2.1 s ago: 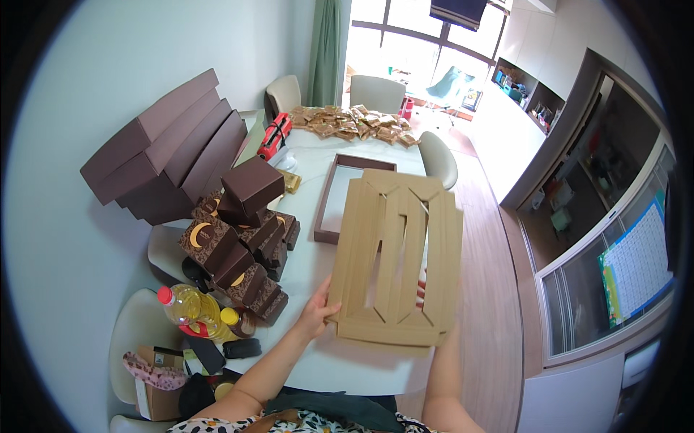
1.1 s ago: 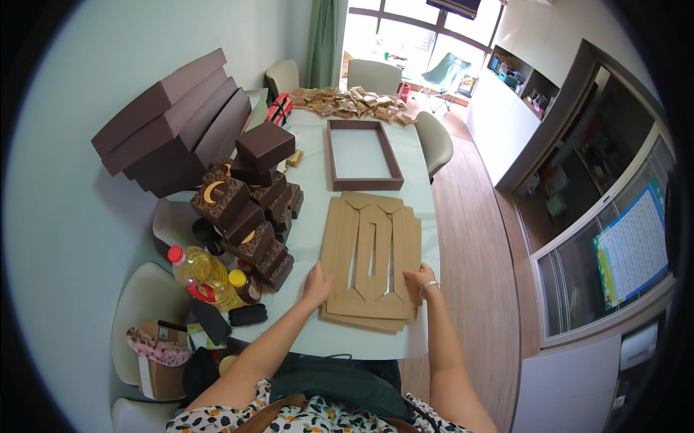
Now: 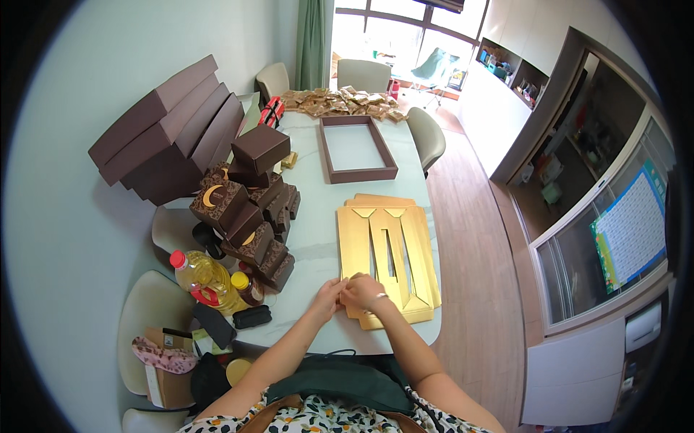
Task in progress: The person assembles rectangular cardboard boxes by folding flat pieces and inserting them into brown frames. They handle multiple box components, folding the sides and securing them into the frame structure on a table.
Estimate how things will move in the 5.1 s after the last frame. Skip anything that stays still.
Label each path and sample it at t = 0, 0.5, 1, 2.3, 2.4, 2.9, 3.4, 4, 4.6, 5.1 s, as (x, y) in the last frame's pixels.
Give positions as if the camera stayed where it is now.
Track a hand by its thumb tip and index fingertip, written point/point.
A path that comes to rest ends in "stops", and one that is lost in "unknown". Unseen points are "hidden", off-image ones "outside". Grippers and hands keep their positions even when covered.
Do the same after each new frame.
brown rectangular box frame: (357, 148) (357, 148) (357, 148) (357, 148) (357, 148) (357, 148) (373, 117) (383, 129) (381, 224) (373, 221)
gold slotted cardboard insert: (389, 258) (375, 251) (372, 242) (390, 235) (397, 222) (427, 196) (391, 261) (391, 261) (412, 264) (431, 252)
stack of flat gold cardboard sheets: (390, 254) (375, 247) (372, 242) (374, 237) (372, 237) (395, 310) stops
left hand: (342, 277)/(347, 280) (335, 273)/(329, 265) (337, 266)/(322, 254) (341, 243)/(351, 246) (353, 217)/(361, 222) (340, 176)/(339, 166) (355, 175)/(353, 171) (363, 226)/(366, 218) (357, 295)/(359, 288) (354, 283)/(354, 276)
right hand: (345, 289)/(350, 283) (401, 289)/(422, 283) (410, 275)/(424, 273) (430, 273)/(425, 285) (434, 256)/(425, 266) (433, 213)/(426, 226) (427, 257)/(439, 254) (387, 225)/(393, 209) (432, 268)/(446, 268) (465, 259)/(467, 259)

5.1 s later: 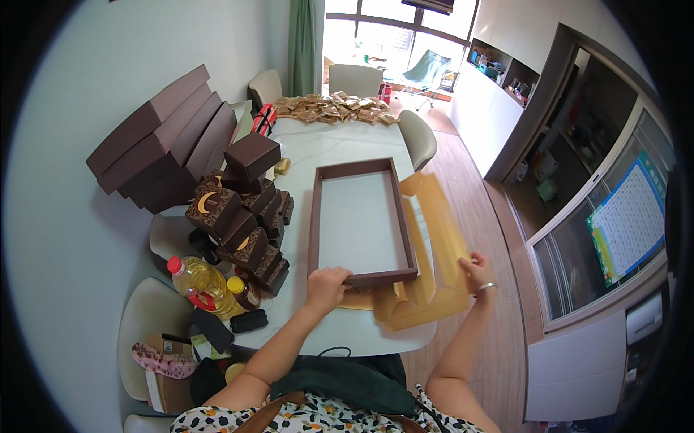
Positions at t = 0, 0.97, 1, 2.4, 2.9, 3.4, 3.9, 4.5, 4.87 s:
brown rectangular box frame: (360, 222) (368, 248) stops
gold slotted cardboard insert: (425, 252) (384, 235) (382, 235) (402, 192) (400, 224) (400, 225) (401, 225) (391, 221) (388, 213)
left hand: (349, 285)/(349, 278) (355, 263)/(331, 248) (355, 263)/(327, 248) (373, 223)/(360, 197) (376, 232)/(361, 208) (375, 228)/(361, 206) (373, 219)/(363, 194) (355, 218)/(345, 193) (349, 217)/(338, 200)
right hand: (459, 258)/(462, 259) (430, 266)/(429, 267) (427, 264)/(426, 267) (393, 217)/(386, 171) (374, 228)/(372, 208) (398, 189)/(398, 177) (409, 171)/(406, 168) (398, 160)/(380, 132) (414, 172)/(440, 139)

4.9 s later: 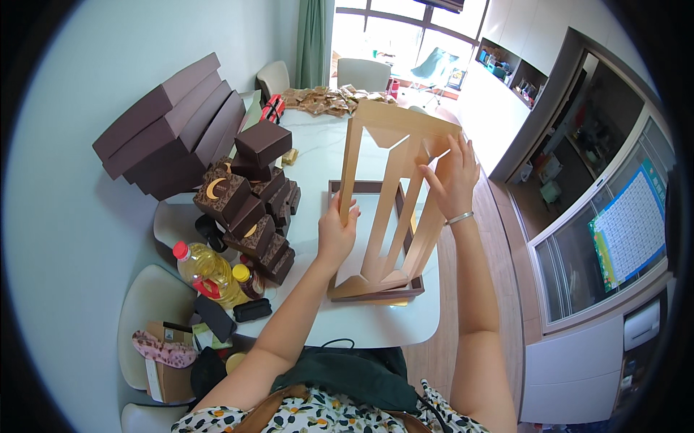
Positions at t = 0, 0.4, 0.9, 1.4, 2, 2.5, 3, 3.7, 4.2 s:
gold slotted cardboard insert: (395, 206) (403, 215) (398, 216) (399, 219) (398, 225) (399, 227) (400, 210) (388, 222) (379, 223)
left hand: (356, 208)/(346, 191) (367, 217)/(355, 200) (370, 181)/(343, 157) (365, 163)/(346, 127) (391, 157)/(386, 139) (397, 164)/(390, 148) (431, 152)/(435, 139) (418, 176)/(432, 132) (408, 184)/(408, 153)
right hand: (422, 166)/(449, 134) (384, 159)/(407, 113) (367, 166)/(388, 125) (368, 167)/(387, 154) (417, 172)/(432, 160) (434, 171)/(445, 157) (468, 170)/(507, 148) (396, 185)/(431, 169) (391, 186)/(413, 169)

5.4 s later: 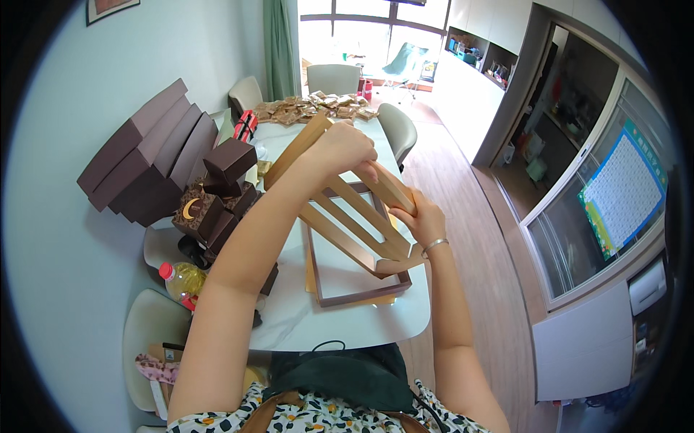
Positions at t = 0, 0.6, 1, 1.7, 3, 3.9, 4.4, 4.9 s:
gold slotted cardboard insert: (349, 205) (365, 192) (373, 197) (375, 195) (349, 194) (344, 198) (350, 211) (345, 214)
left hand: (370, 180)/(362, 164) (383, 174)/(375, 159) (403, 176)/(402, 158) (347, 161)/(324, 129) (305, 154)/(293, 146) (307, 155)/(294, 151) (319, 162)/(304, 152) (330, 169)/(313, 138)
right hand: (391, 209)/(405, 194) (421, 190)/(435, 179) (432, 175)/(451, 150) (362, 152)/(381, 114) (374, 136)/(395, 114) (372, 142)/(392, 131) (384, 165)/(402, 158) (336, 173)/(331, 137)

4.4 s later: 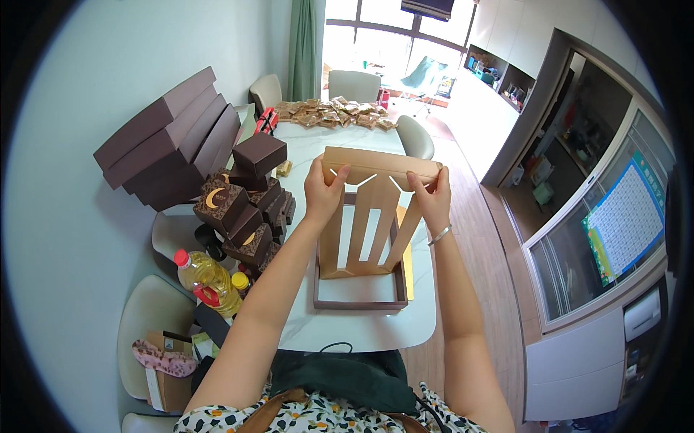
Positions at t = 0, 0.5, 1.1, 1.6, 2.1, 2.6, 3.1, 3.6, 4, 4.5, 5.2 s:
gold slotted cardboard insert: (372, 218) (370, 220) (370, 224) (368, 219) (361, 224) (360, 267) (356, 280) (355, 284) (355, 284) (356, 278) (362, 263)
left hand: (347, 167)/(333, 156) (359, 175)/(347, 143) (355, 179)/(346, 164) (350, 161)/(341, 149) (343, 163)/(339, 157) (365, 201)/(361, 199) (367, 217)/(362, 215) (362, 222)/(357, 219) (362, 224)/(356, 220) (356, 274)/(350, 245) (363, 235)/(351, 211)
right hand: (408, 177)/(425, 172) (364, 180)/(365, 144) (369, 180)/(377, 164) (410, 162)/(414, 155) (398, 161)/(400, 160) (415, 211)/(415, 216) (409, 233)/(412, 238) (404, 236)/(410, 241) (403, 239)/(409, 241) (347, 288)/(362, 262) (365, 225)/(384, 210)

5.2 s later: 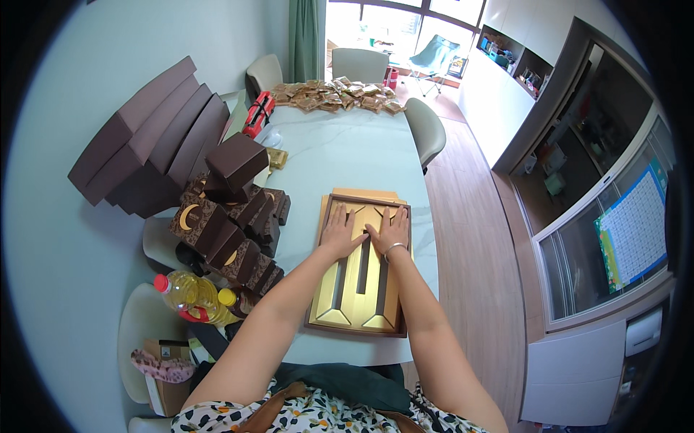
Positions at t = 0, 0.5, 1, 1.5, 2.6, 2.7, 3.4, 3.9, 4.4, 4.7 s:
brown rectangular box frame: (361, 263) (361, 257) (356, 265) (364, 268) (387, 260) (386, 260) (391, 265) (397, 264) (396, 267) (376, 257)
gold slotted cardboard insert: (362, 265) (360, 264) (360, 261) (370, 251) (382, 246) (381, 246) (387, 252) (394, 249) (395, 248) (376, 240)
left hand: (364, 236)/(351, 209) (361, 259)/(354, 224) (345, 317)/(355, 269) (350, 326)/(361, 295) (376, 302)/(380, 291) (377, 302)/(381, 291) (361, 296)/(360, 285) (369, 299)/(365, 290) (366, 315)/(371, 294) (360, 307)/(373, 295)
right hand: (366, 225)/(388, 207) (360, 253)/(378, 225) unknown

